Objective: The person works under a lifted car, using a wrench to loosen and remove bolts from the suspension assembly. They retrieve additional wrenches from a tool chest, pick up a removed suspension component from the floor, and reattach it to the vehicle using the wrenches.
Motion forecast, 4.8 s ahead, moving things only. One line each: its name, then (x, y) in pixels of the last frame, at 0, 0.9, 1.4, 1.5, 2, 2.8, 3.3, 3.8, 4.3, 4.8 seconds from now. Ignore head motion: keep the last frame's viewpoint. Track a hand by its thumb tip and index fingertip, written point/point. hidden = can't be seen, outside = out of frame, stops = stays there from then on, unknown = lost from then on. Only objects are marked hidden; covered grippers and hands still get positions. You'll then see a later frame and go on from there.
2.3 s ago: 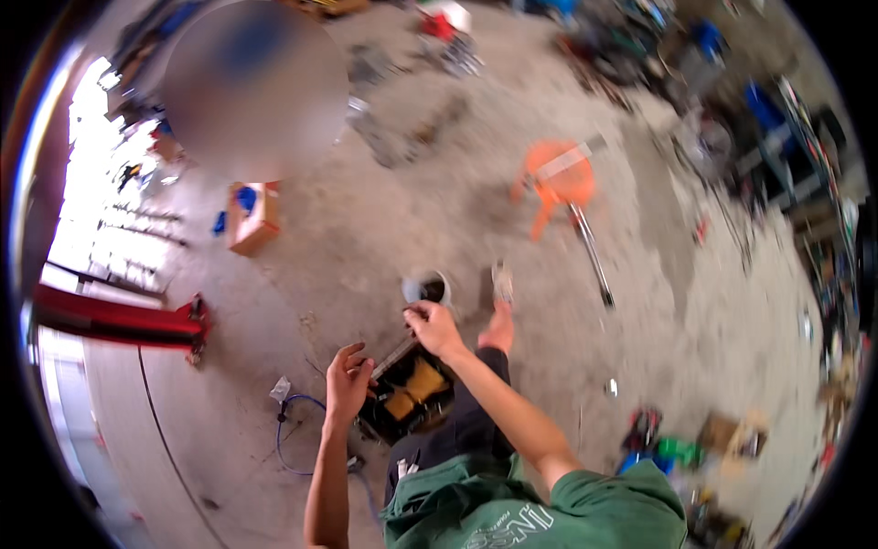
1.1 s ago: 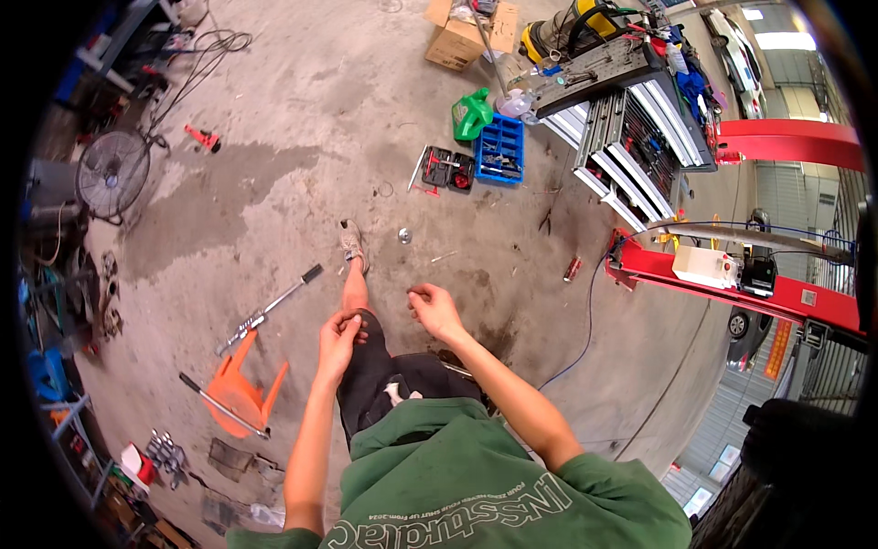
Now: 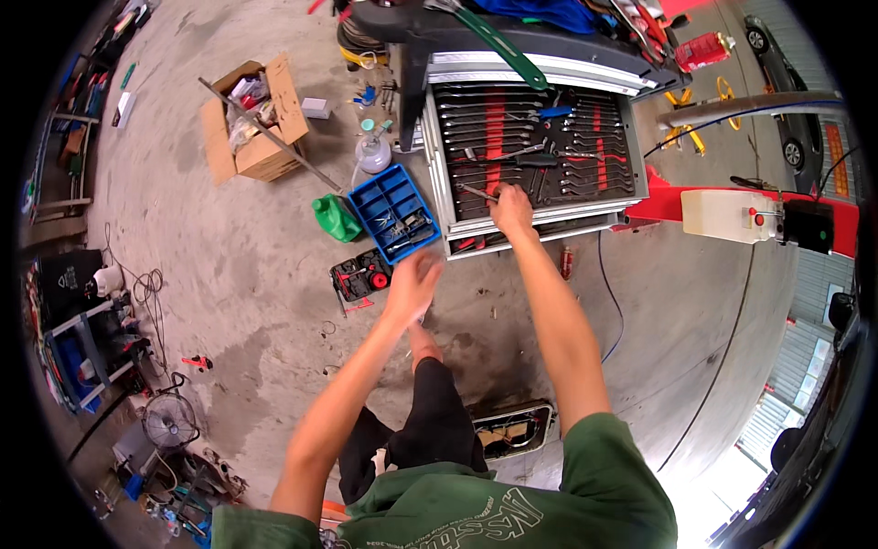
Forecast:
silver combination wrench: (479, 192) (414, 340) (361, 472) (367, 493) outside hidden hidden hidden hidden hidden
left hand: (439, 264)/(433, 255) (409, 329)/(406, 332) (362, 463)/(356, 458) (372, 482)/(365, 477) outside unknown
right hand: (496, 198)/(501, 192) (423, 358)/(425, 349) (360, 491)/(361, 484) (365, 510)/(364, 503) outside unknown

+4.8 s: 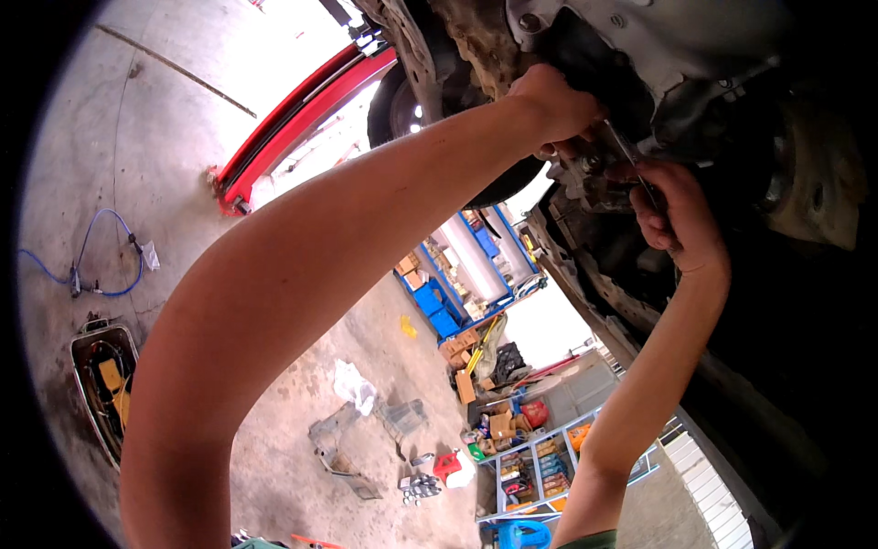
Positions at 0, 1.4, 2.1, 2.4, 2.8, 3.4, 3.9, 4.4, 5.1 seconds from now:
silver combination wrench: (626, 152) (597, 126) (590, 123) (575, 115) (584, 114) (596, 114) (583, 122) (588, 123) (570, 127)
left hand: (602, 111)/(588, 129) (587, 84)/(565, 106) (560, 78)/(546, 98) (562, 76)/(545, 94) (566, 80)/(548, 94) (562, 72)/(543, 86) (556, 75)/(537, 93) (562, 74)/(536, 92) (566, 76)/(545, 90)
right hand: (653, 162)/(633, 174) (610, 144)/(602, 179) (604, 126)/(594, 152) (583, 137)/(574, 168) (529, 100)/(507, 115) (622, 127)/(608, 137) (598, 142)/(591, 180) (617, 142)/(613, 175) (577, 149)/(569, 173)

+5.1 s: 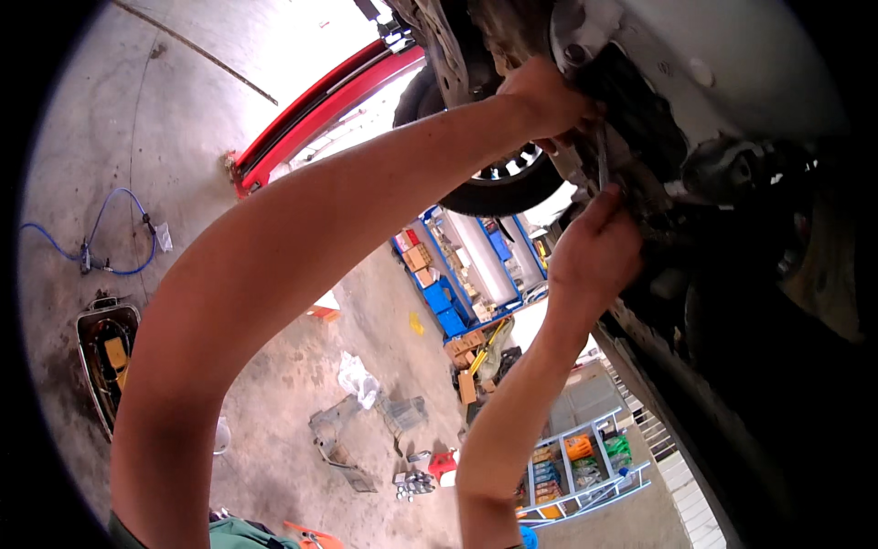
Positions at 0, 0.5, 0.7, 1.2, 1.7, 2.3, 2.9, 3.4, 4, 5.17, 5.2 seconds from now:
silver combination wrench: (602, 159) (686, 156) (687, 153) (665, 164) (659, 168) (692, 171) (697, 173) (688, 176) (682, 177) (676, 178) (674, 176)
left hand: (603, 107)/(580, 118) (645, 109)/(634, 97) (645, 101)/(635, 91) (624, 105)/(618, 91) (631, 104)/(640, 104) (639, 105)/(638, 98) (641, 110)/(631, 90) (624, 100)/(621, 93) (637, 109)/(635, 100) (647, 108)/(645, 98) (647, 109)/(646, 99)
right hand: (608, 185)/(597, 203) (713, 211)/(711, 196) (717, 203)/(713, 192) (684, 217)/(682, 217) (654, 221)/(653, 222) (712, 214)/(724, 211) (733, 223)/(716, 212) (732, 230)/(703, 245) (713, 242)/(680, 246) (700, 249)/(660, 245) (699, 249)/(659, 244)

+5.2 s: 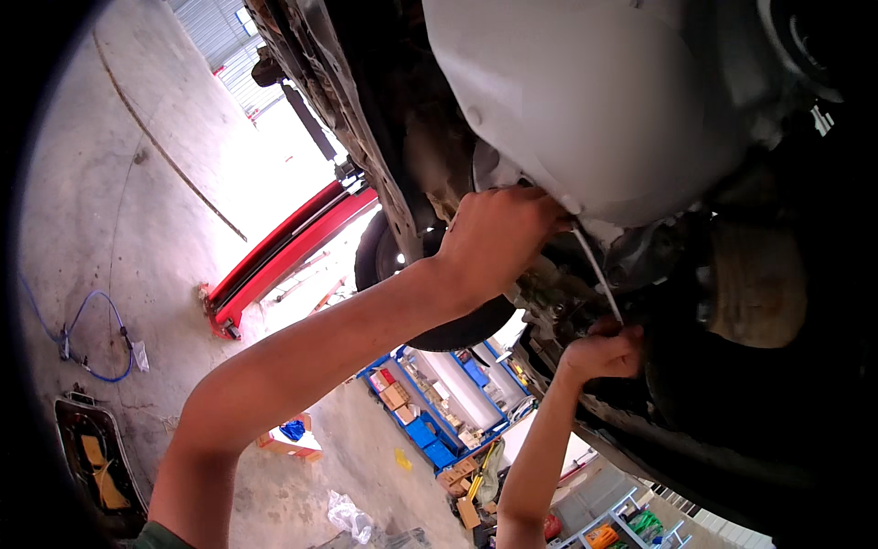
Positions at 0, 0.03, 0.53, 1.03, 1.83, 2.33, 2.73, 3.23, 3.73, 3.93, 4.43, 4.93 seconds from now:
silver combination wrench: (599, 274) (598, 274) (569, 298) (283, 537) hidden hidden hidden hidden hidden hidden hidden hidden
left hand: (556, 225)/(555, 216) (556, 226)/(556, 216) (512, 255)/(504, 248) (269, 507)/(275, 513) outside unknown
right hand: (642, 326)/(604, 337) (641, 326)/(603, 336) (607, 338)/(580, 365) outside outside unknown

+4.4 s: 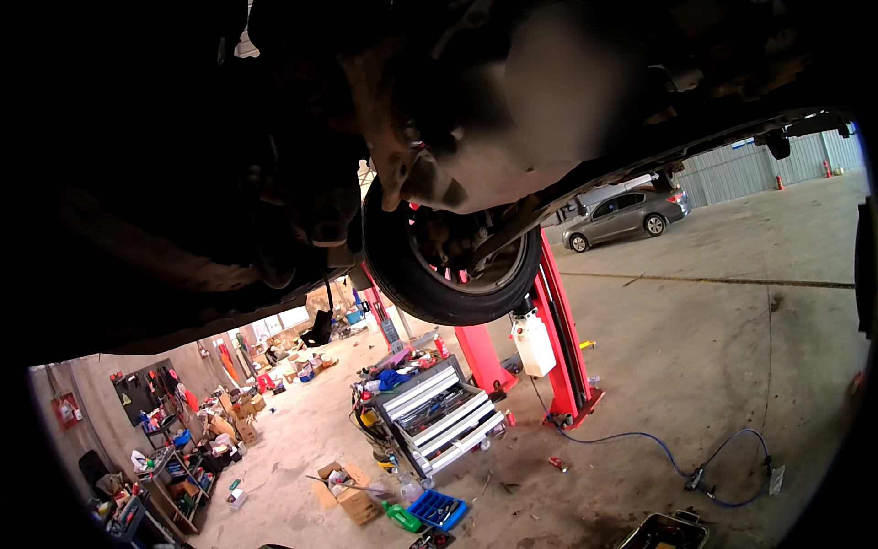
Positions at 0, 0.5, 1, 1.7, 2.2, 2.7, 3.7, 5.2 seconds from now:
left hand: outside outside outside outside outside outside outside (423, 529)/(435, 532)
right hand: outside outside outside outside outside outside outside (441, 537)/(449, 544)

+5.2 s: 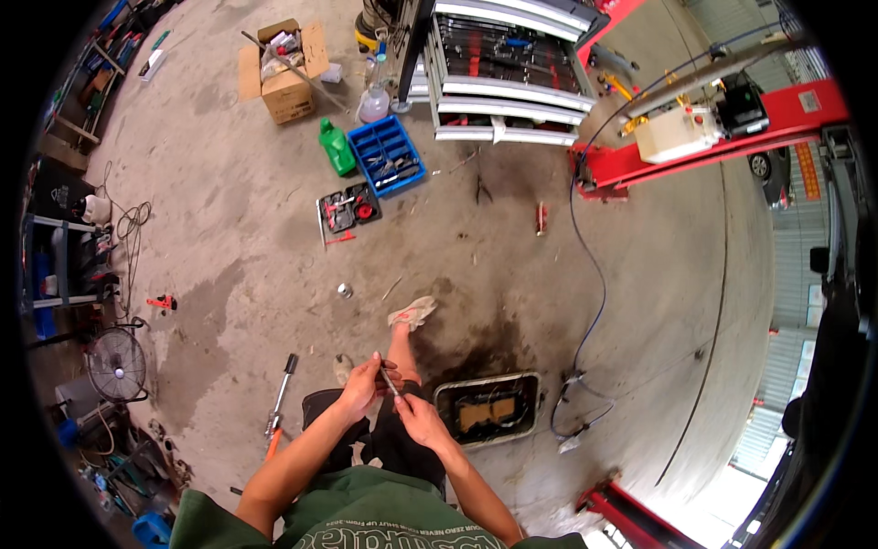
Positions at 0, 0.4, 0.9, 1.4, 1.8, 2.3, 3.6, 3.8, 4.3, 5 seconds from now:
silver combination wrench: (390, 383) (471, 276) (498, 166) (545, 101) (540, 64) (460, 79) hidden hidden hidden hidden
left hand: (374, 351)/(390, 368) (447, 267)/(456, 279) (484, 153)/(486, 165) (532, 90)/(532, 99) (526, 74)/(534, 80) (510, 120)/(514, 127) (455, 91)/(452, 92) (458, 92)/(454, 92) (456, 99)/(451, 97) (460, 108)/(454, 104)
right hand: (399, 397)/(402, 404) (491, 275)/(498, 280) (516, 170)/(522, 179) (563, 105)/(559, 108) (541, 60)/(540, 66) (472, 79)/(470, 79) (496, 82)/(492, 82) (499, 85)/(489, 80) (502, 63)/(499, 62) outside

